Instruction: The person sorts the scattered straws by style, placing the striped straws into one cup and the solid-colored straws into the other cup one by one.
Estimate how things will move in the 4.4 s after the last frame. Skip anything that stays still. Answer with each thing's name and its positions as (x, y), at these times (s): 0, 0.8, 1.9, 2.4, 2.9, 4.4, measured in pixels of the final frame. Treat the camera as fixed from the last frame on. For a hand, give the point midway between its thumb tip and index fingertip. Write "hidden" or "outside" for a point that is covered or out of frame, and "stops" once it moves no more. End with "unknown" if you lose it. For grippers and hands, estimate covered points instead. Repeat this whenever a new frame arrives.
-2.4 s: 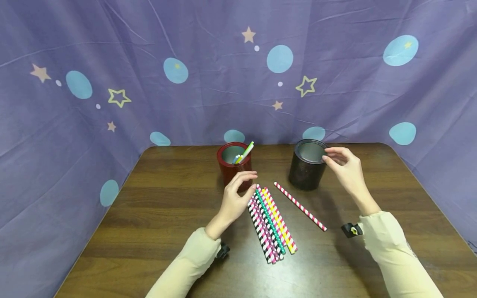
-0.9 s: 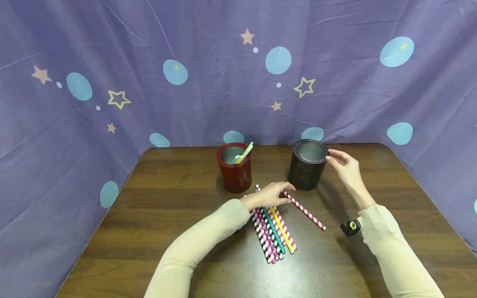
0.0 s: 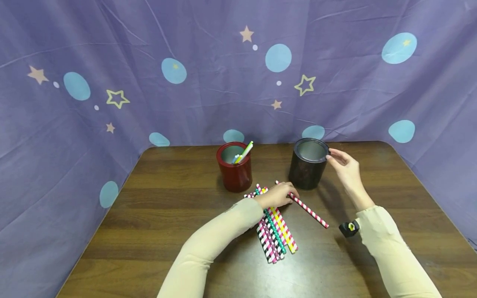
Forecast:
red and white striped straw: (302, 204) (300, 203) (298, 179) (292, 161) (287, 139) (304, 131)
left hand: (291, 200) (288, 199) (285, 182) (285, 168) (283, 148) (299, 139)

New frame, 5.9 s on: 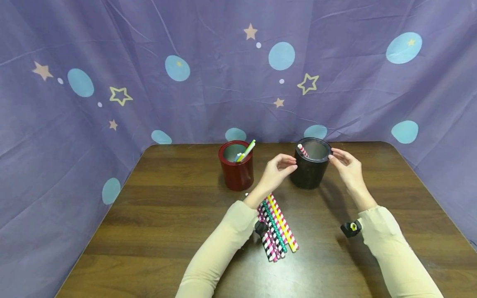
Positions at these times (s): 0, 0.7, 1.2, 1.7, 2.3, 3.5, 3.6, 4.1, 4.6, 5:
red and white striped straw: (282, 218) (282, 218) (282, 218) (282, 218) (282, 218) (285, 215) (286, 214) (287, 214) (288, 202) (293, 194)
left hand: (290, 163) (285, 179) (283, 189) (282, 200) (280, 208) (277, 209) (277, 210) (278, 210) (281, 201) (285, 193)

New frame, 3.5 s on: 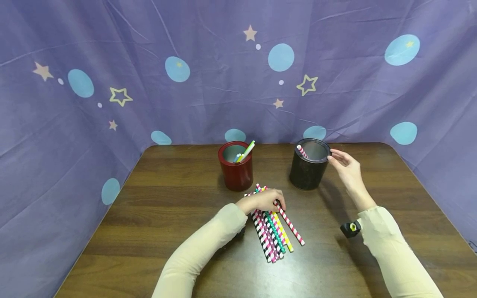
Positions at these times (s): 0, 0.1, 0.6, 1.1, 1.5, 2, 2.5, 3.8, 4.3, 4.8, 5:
red and white striped straw: (284, 215) (285, 215) (286, 214) (287, 202) (292, 194) (295, 189) (298, 178) (296, 136) (297, 139) (299, 143) (299, 143)
left hand: (276, 210) (277, 210) (277, 211) (281, 202) (284, 194) (287, 189) (290, 180) (294, 143) stops

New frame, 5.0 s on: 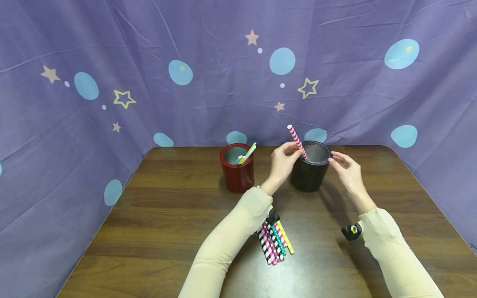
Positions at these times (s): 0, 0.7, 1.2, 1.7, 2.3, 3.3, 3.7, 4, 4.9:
red and white striped straw: (300, 145) (304, 154) stops
left hand: (296, 147) (286, 162) (285, 175) (279, 187) (268, 206) (253, 224) (252, 225) (249, 226) (247, 227)

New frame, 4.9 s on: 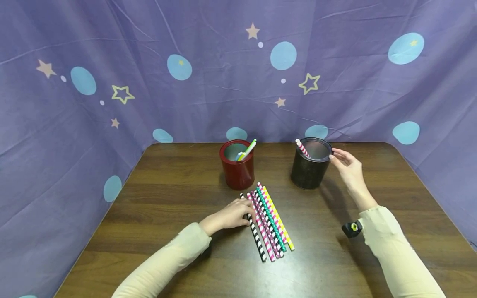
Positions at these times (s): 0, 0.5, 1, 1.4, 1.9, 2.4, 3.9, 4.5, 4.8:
black and white striped straw: (253, 228) (256, 221) (263, 213) (268, 203) (276, 192) (288, 179) (296, 132) (302, 139) (301, 140)
left hand: (247, 224) (250, 218) (254, 209) (259, 203) (267, 194) (278, 184) (294, 138) (297, 141) (298, 142)

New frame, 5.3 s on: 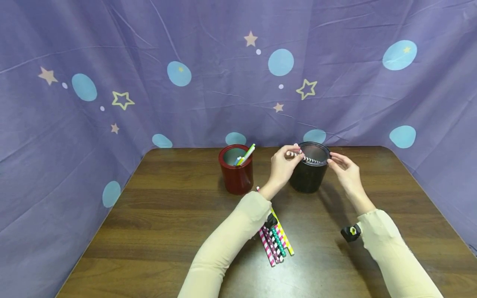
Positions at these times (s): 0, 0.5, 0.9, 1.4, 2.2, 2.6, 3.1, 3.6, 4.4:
black and white striped straw: (306, 159) (316, 159) stops
left hand: (296, 152) (290, 162) (289, 172) (287, 184) (270, 200) (262, 206) (256, 213) (253, 219) (251, 224)

